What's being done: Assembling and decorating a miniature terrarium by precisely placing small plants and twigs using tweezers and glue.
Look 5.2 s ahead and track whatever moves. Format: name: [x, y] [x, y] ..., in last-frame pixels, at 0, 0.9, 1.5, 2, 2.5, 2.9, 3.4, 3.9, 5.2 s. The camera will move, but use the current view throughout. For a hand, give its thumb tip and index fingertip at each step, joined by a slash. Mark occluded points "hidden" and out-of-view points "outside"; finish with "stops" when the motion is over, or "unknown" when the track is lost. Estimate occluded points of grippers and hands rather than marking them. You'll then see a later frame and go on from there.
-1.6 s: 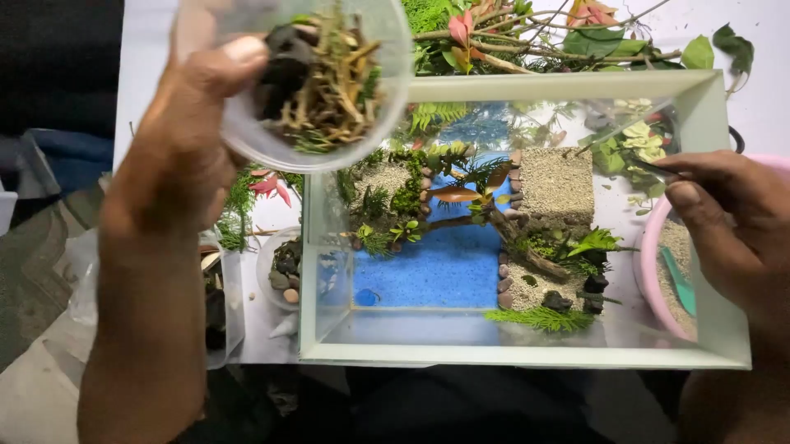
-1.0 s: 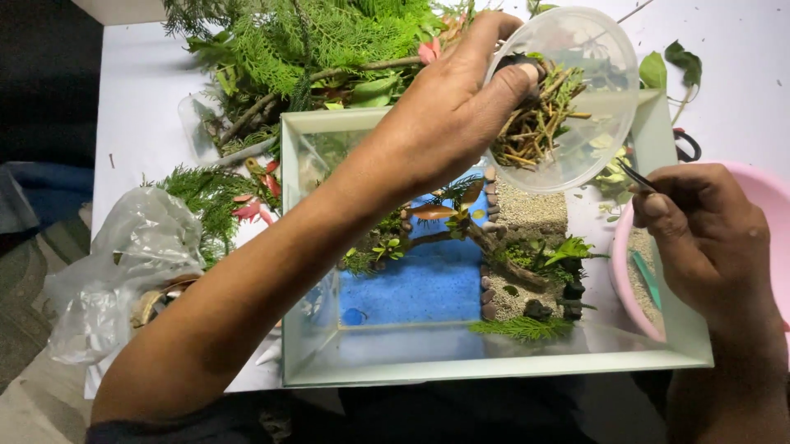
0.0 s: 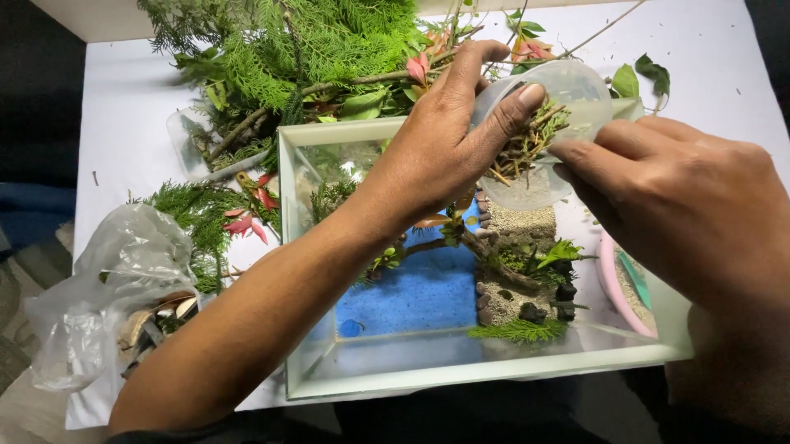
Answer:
clear plastic cup of twigs: [543, 133] [519, 119] [518, 120] [518, 96] [487, 80] [462, 130] [198, 149] [216, 244] hidden
metal tweezers: [549, 158] [528, 146] [528, 147] [554, 140] [595, 135] [590, 141] [648, 149] [619, 168] [607, 177]
small knobbly twig: hidden hidden hidden [506, 128] [534, 116] [530, 127] [601, 131] [576, 154] [553, 167]
left hand: [533, 94]/[512, 63] [507, 74]/[492, 47] [507, 71]/[493, 48] [478, 39]/[476, 36] [414, 22]/[444, 13] [405, 79]/[443, 70] [102, 123]/[163, 107] [182, 226]/[183, 207] [395, 199]/[389, 179]
right hand: [589, 150]/[584, 175] [556, 157]/[545, 150] [558, 159]/[542, 147] [579, 147]/[576, 137] [627, 149]/[628, 124] [623, 151]/[615, 131] [679, 172]/[658, 146] [655, 185]/[644, 164] [637, 199]/[632, 173]

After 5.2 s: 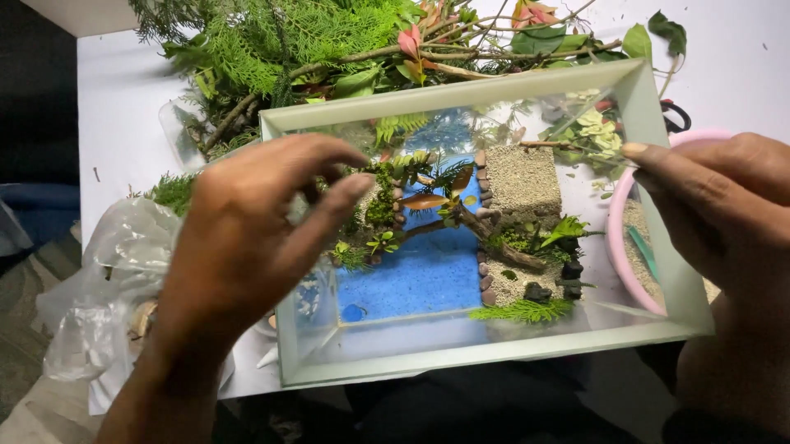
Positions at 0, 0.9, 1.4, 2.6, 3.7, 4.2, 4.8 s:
metal tweezers: [605, 152] [615, 181] [650, 175] [637, 188] [550, 149] hidden hidden
small knobbly twig: [547, 144] [567, 171] [575, 160] [566, 178] [528, 149] hidden hidden
left hand: [368, 187]/[364, 165] [553, 166]/[542, 200] [534, 172]/[546, 172] [537, 181]/[550, 179] [492, 115]/[515, 83] [485, 126]/[515, 99] [484, 125]/[516, 104]
right hand: [638, 175]/[632, 146] [641, 192]/[647, 176] [689, 200]/[678, 167] [672, 198]/[671, 182] [590, 159]/[600, 168] [544, 129]/[571, 160] [530, 144]/[517, 169]

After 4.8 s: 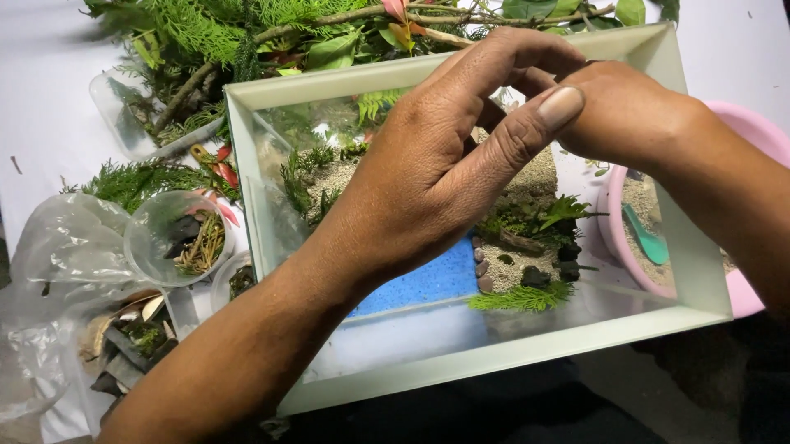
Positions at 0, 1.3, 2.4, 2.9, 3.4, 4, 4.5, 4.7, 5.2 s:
left hand: [564, 101]/[583, 72] [563, 110]/[581, 81] [562, 107]/[578, 76] [564, 111]/[589, 78] [572, 120]/[586, 83] [575, 121]/[588, 87] stops
right hand: [540, 120]/[523, 147] [533, 103]/[538, 115] [519, 126]/[526, 137] [521, 127]/[529, 140] [532, 115]/[545, 137] [544, 125]/[560, 147] [545, 134]/[571, 150] [549, 133]/[568, 146] [547, 128]/[559, 153]

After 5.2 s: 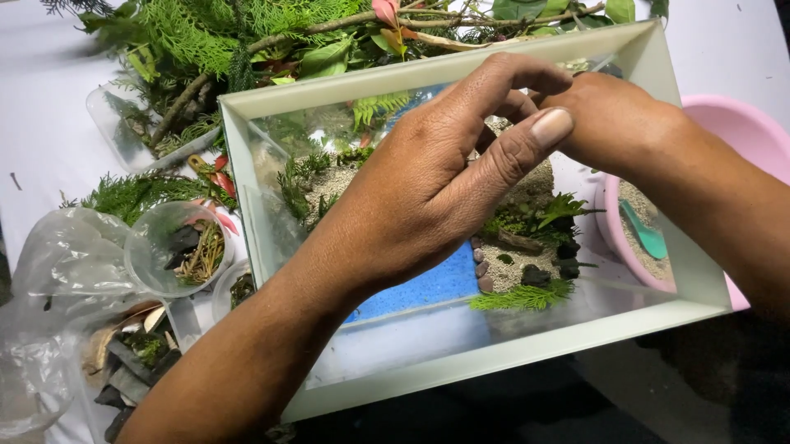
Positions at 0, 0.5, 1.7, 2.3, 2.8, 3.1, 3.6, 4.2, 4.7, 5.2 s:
clear plastic cup of twigs: [178, 248] [178, 248] [188, 246] [188, 241] [57, 143] [176, 115] [526, 73] [495, 94] [496, 102] [498, 104]
metal tweezers: hidden [539, 109] [595, 92] [587, 99] [581, 102] [582, 103] [649, 104] [515, 143] [531, 136] [516, 141]
left hand: [553, 124]/[573, 88] [538, 92]/[558, 48] [174, 249]/[146, 206] [141, 229]/[127, 224] outside [30, 62]/[104, 52] [478, 15]/outside [456, 48]/[455, 26] [452, 58]/[454, 28] [457, 61]/[457, 36]
right hand: [537, 128]/[550, 152] [563, 117]/[570, 117] [628, 117]/[613, 84] [622, 117]/[608, 88] [616, 124]/[603, 89] [619, 125]/[601, 90] [680, 125]/[673, 94] [603, 150]/[550, 132] [569, 154]/[556, 127] [582, 159]/[547, 140]

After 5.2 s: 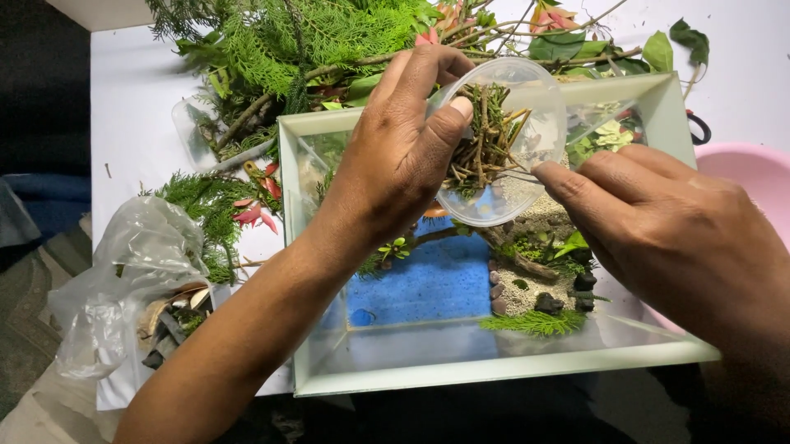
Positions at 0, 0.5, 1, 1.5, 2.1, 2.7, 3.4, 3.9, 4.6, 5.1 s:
clear plastic cup of twigs: [497, 141] [497, 142] [499, 143] [499, 145] [497, 140] [488, 133] [152, 171] [240, 231] [244, 236] [244, 236]
metal tweezers: [523, 173] [522, 178] [517, 179] [518, 180] [549, 163] [577, 166] [641, 115] [623, 124] [623, 127] [620, 155]
short brown twig: hidden hidden hidden hidden [502, 148] [517, 154] [587, 87] [571, 100] [569, 106] [577, 130]
left hand: [460, 105]/[469, 83] [460, 106]/[472, 82] [462, 107]/[471, 82] [463, 108]/[473, 83] [449, 97]/[466, 81] [427, 82]/[456, 73] [103, 147]/[115, 134] [207, 218]/[220, 201] [268, 160]/[268, 144] [598, 152]/[617, 125]
right hand: [583, 194]/[551, 174] [567, 199]/[548, 178] [573, 205]/[543, 179] [574, 208]/[547, 181] [607, 176]/[577, 158] [654, 192]/[615, 149] [677, 128]/[656, 107] [659, 133]/[637, 108] [660, 131]/[644, 115] [662, 164]/[654, 150]

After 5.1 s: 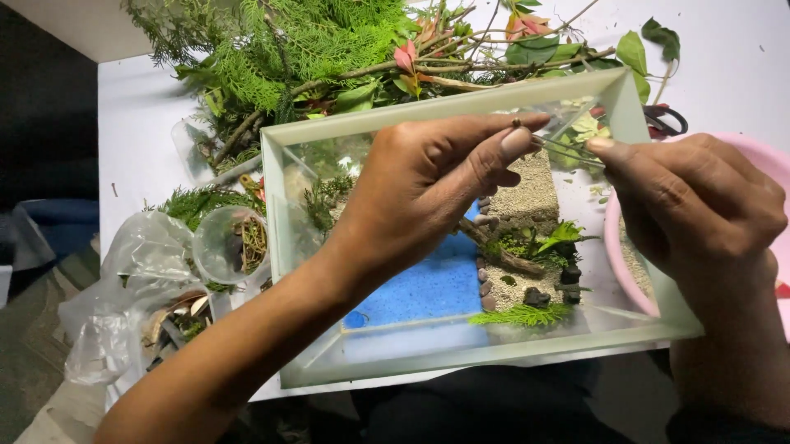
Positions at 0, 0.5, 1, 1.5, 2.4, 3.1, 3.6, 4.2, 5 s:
metal tweezers: [568, 150] [582, 135] [559, 149] [565, 152] [572, 152] [561, 160] hidden hidden hidden
short brown twig: [518, 128] [498, 118] [512, 142] [517, 148] [514, 150] [520, 154] hidden hidden hidden
left hand: [522, 146]/[547, 122] [498, 140]/[510, 124] [505, 157]/[513, 139] [506, 163]/[513, 145] [502, 163]/[512, 148] [502, 165]/[508, 117] [479, 157]/[483, 109] [484, 162]/[487, 112] [483, 165]/[488, 115]
right hand: [607, 156]/[597, 144] [630, 146]/[611, 120] [603, 168]/[588, 135] [617, 168]/[598, 146] [624, 167]/[614, 141] [602, 174]/[597, 148] [551, 153]/[555, 170] [535, 162]/[540, 178] [530, 171]/[529, 185]

